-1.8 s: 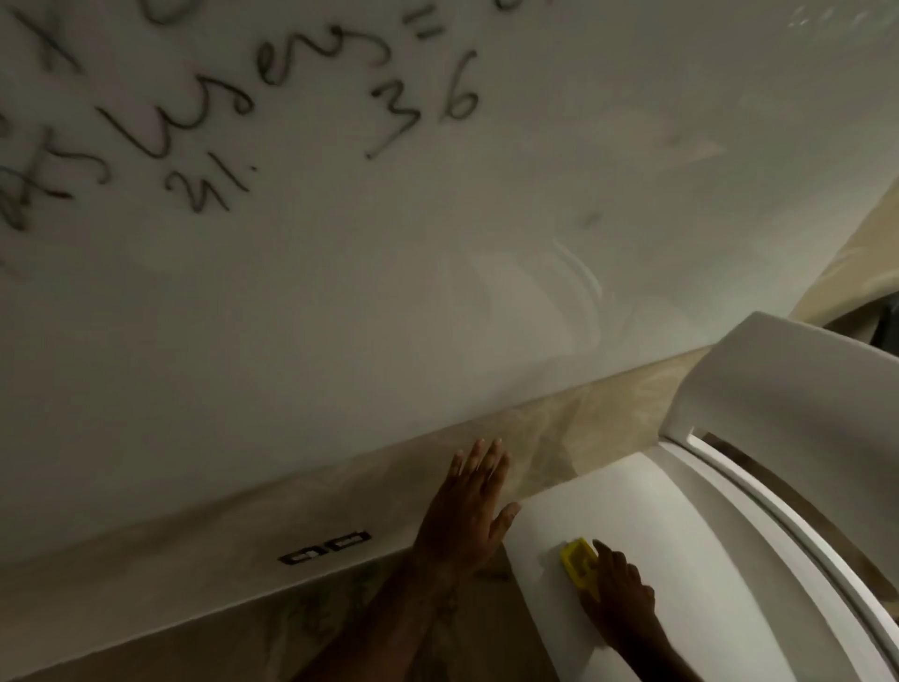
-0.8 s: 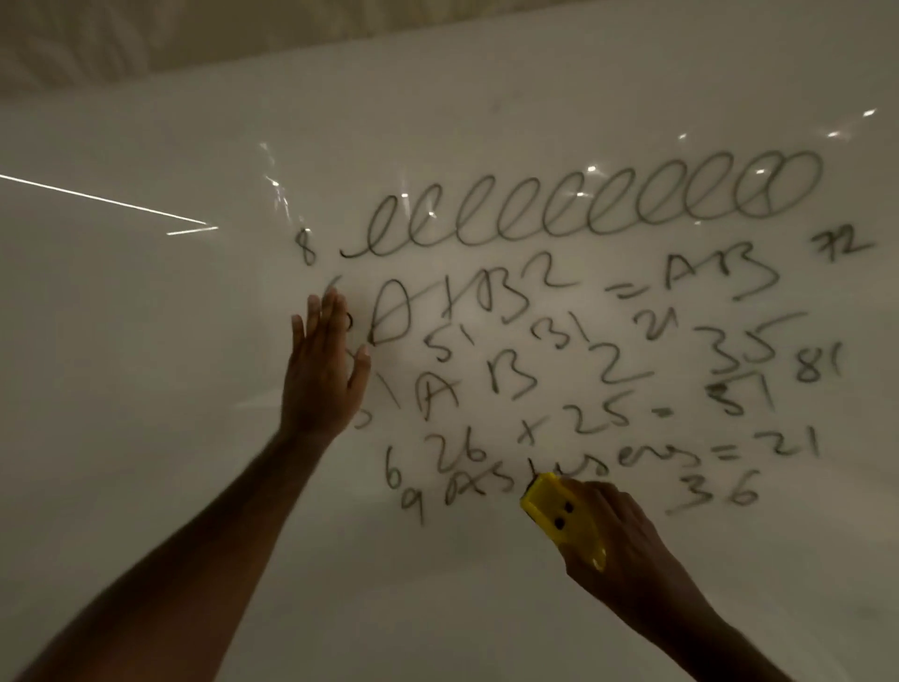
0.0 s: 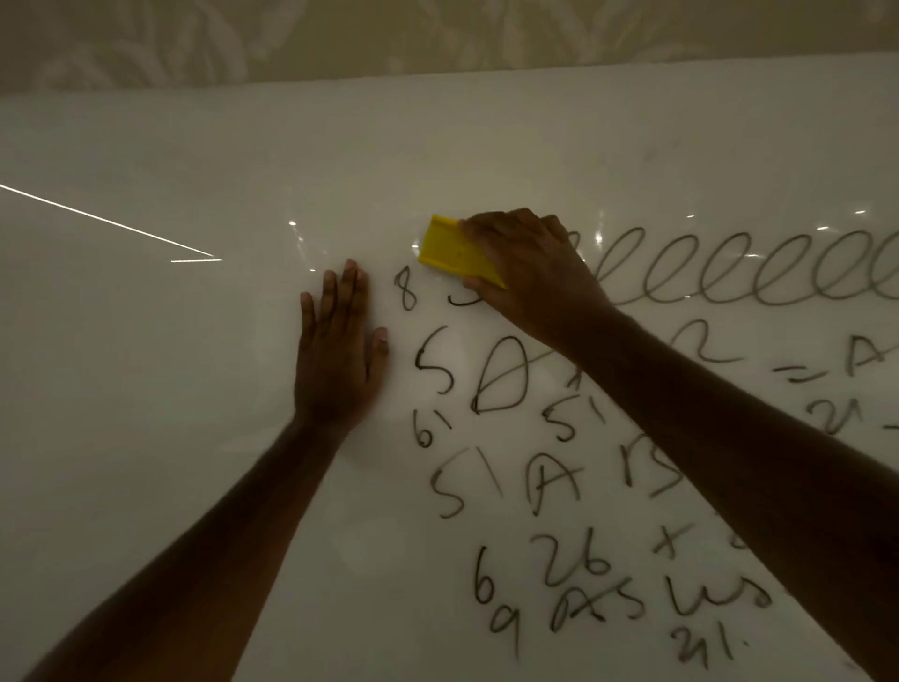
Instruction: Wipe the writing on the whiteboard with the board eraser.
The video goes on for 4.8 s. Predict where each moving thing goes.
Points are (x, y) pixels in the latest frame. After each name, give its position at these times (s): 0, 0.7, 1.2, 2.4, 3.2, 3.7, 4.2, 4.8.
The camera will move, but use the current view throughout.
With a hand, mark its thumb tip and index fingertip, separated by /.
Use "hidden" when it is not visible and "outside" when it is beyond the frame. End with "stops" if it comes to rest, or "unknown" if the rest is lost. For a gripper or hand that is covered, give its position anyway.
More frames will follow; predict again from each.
yellow board eraser: (468, 253) (460, 247) (463, 294) (463, 377) (519, 278) (557, 321) (554, 252) (610, 230)
left hand: (375, 326)/(350, 273) (375, 327)/(350, 274) (370, 328)/(347, 276) (364, 331)/(345, 279) (393, 316)/(370, 263) (432, 293)/(411, 238) (461, 283)/(433, 227) (534, 283)/(515, 224)
right hand: (471, 281)/(473, 226) (469, 274)/(471, 222) (476, 308)/(471, 255) (480, 386)/(468, 342) (530, 293)/(534, 235) (581, 347)/(570, 300) (569, 291)/(572, 237) (621, 270)/(633, 215)

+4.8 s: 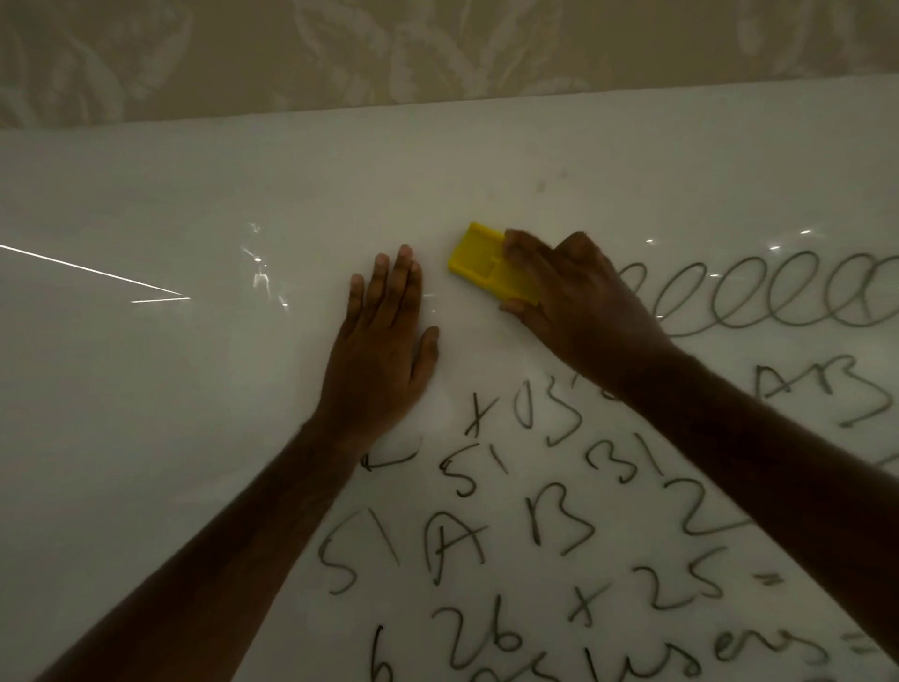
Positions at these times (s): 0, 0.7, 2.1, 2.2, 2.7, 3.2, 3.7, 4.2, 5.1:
yellow board eraser: (496, 266) (515, 344) (573, 308) (574, 274) (626, 294) (635, 325) (649, 337) (659, 315) (774, 247)
left hand: (427, 324)/(403, 261) (425, 322)/(403, 259) (442, 319)/(416, 262) (449, 316)/(420, 259) (463, 312)/(429, 256) (495, 312)/(457, 253) (546, 299)/(519, 240) (554, 300)/(528, 240) (595, 297)/(563, 233)
right hand: (510, 307)/(519, 249) (537, 372)/(533, 322) (598, 339)/(594, 285) (588, 309)/(592, 256) (650, 325)/(649, 270) (662, 347)/(658, 296) (674, 368)/(667, 317) (686, 353)/(687, 297) (798, 276)/(802, 226)

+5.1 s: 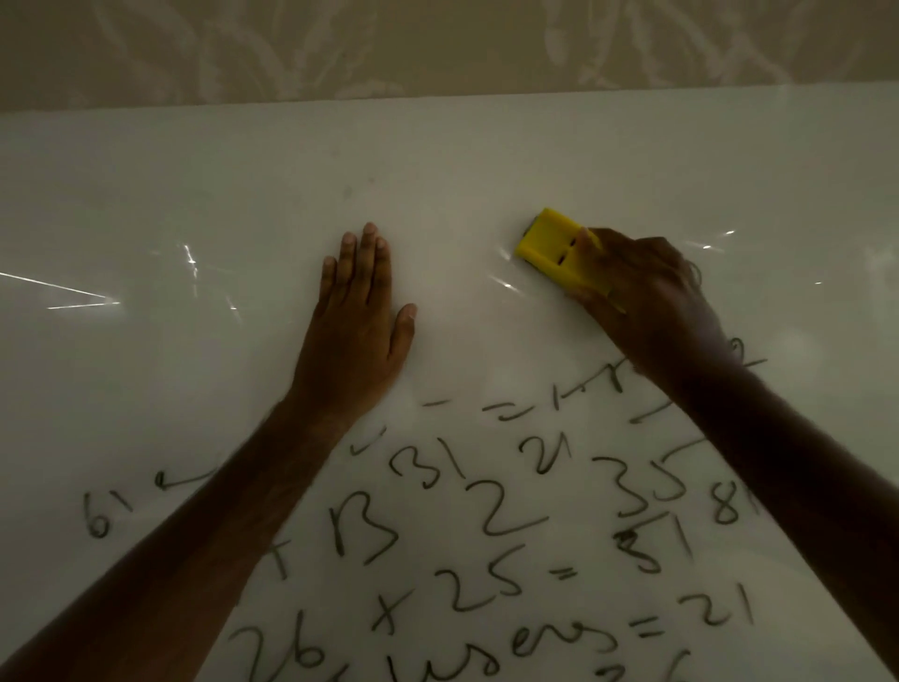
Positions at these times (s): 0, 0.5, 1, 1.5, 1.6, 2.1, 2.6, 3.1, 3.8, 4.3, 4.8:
yellow board eraser: (565, 253) (617, 291) (623, 332) (614, 343) (647, 343) (652, 316) (698, 309) (704, 308) (586, 385) (552, 369) (516, 365)
left hand: (404, 303)/(372, 239) (422, 307)/(390, 242) (467, 310)/(438, 243) (473, 309)/(445, 245) (474, 308)/(446, 245) (475, 309)/(454, 248) (475, 310)/(456, 249) (478, 311)/(458, 249) (474, 311)/(458, 251) (464, 321)/(452, 260) (421, 319)/(417, 259)
right hand: (581, 281)/(590, 233) (635, 317)/(635, 269) (645, 365)/(642, 313) (641, 377)/(637, 325) (668, 377)/(661, 328) (677, 355)/(673, 307) (717, 343)/(722, 297) (711, 351)/(716, 308) (611, 416)/(606, 368) (576, 410)/(568, 361) (539, 395)/(531, 349)

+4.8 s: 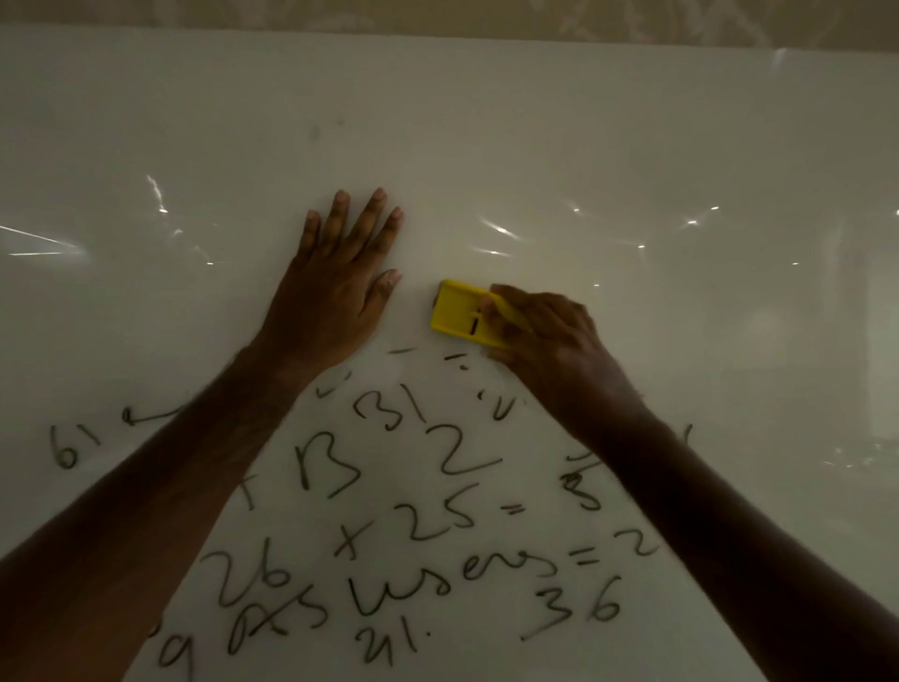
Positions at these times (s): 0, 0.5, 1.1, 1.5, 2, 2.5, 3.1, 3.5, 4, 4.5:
yellow board eraser: (479, 316) (465, 319) (414, 352) (412, 380) (369, 414) (291, 426) (263, 419) (203, 345) (192, 345) (160, 409)
left hand: (389, 268)/(386, 208) (352, 284)/(343, 224) (307, 287)/(297, 227) (292, 304)/(276, 241) (239, 303)/(224, 239) (193, 303)/(179, 239) (159, 305)/(145, 239) (112, 294)/(101, 230) (82, 304)/(75, 241) (43, 320)/(35, 256)
right hand: (499, 346)/(495, 302) (477, 355)/(473, 307) (427, 387)/(423, 340) (426, 403)/(422, 356) (389, 445)/(380, 399) (323, 454)/(306, 408) (297, 439)/(273, 395) (221, 389)/(217, 341) (212, 375)/(210, 329) (176, 427)/(168, 382)

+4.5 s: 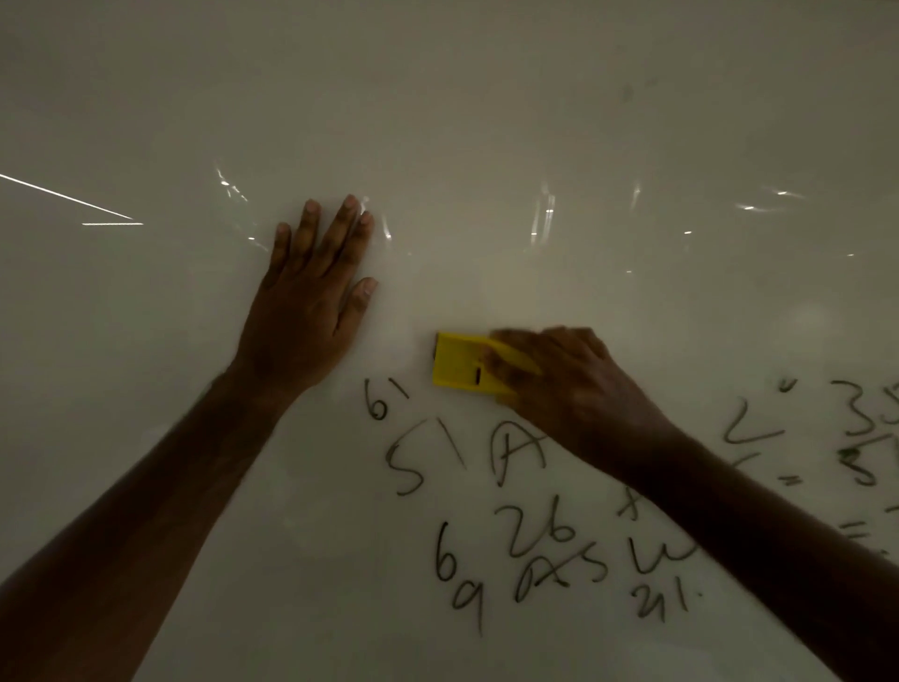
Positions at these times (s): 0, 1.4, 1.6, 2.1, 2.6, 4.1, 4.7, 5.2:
yellow board eraser: (482, 366) (442, 397) (423, 474) (488, 417) (558, 361) (647, 444) (706, 432) (759, 364)
left hand: (361, 276)/(352, 213) (354, 286)/(346, 228) (355, 287)/(346, 229) (354, 290)/(345, 231) (363, 303)/(344, 244) (529, 290)/(516, 230) (570, 295)/(551, 231) (607, 297)/(591, 231)
right hand: (502, 384)/(487, 340) (465, 428)/(449, 383) (469, 489)/(438, 459) (515, 444)/(500, 404) (582, 394)/(574, 352) (675, 471)/(657, 430) (735, 458)/(722, 414) (780, 410)/(774, 365)

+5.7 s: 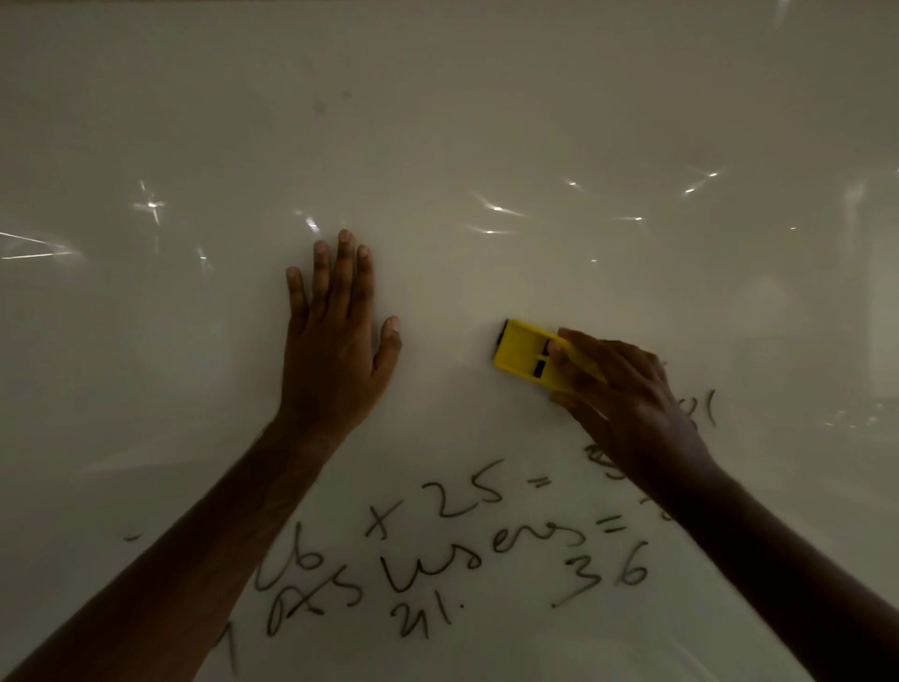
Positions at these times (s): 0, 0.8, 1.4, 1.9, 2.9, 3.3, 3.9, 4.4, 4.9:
yellow board eraser: (544, 357) (616, 422) (677, 428) (679, 433) (594, 442) (579, 452) (515, 448) (451, 492) (405, 538)
left hand: (384, 315)/(353, 249) (420, 313)/(390, 247) (449, 315)/(422, 247) (458, 313)/(432, 248) (464, 319)/(440, 254) (425, 337)/(400, 270) (361, 340)/(324, 271) (295, 340)/(254, 272) (269, 355)/(238, 287)
right hand: (563, 392)/(559, 345) (644, 452)/(631, 408) (697, 458)/(688, 413) (705, 461)/(697, 419) (616, 478)/(607, 437) (598, 474)/(583, 432) (533, 475)/(515, 433) (489, 517)/(453, 476) (439, 550)/(402, 517)

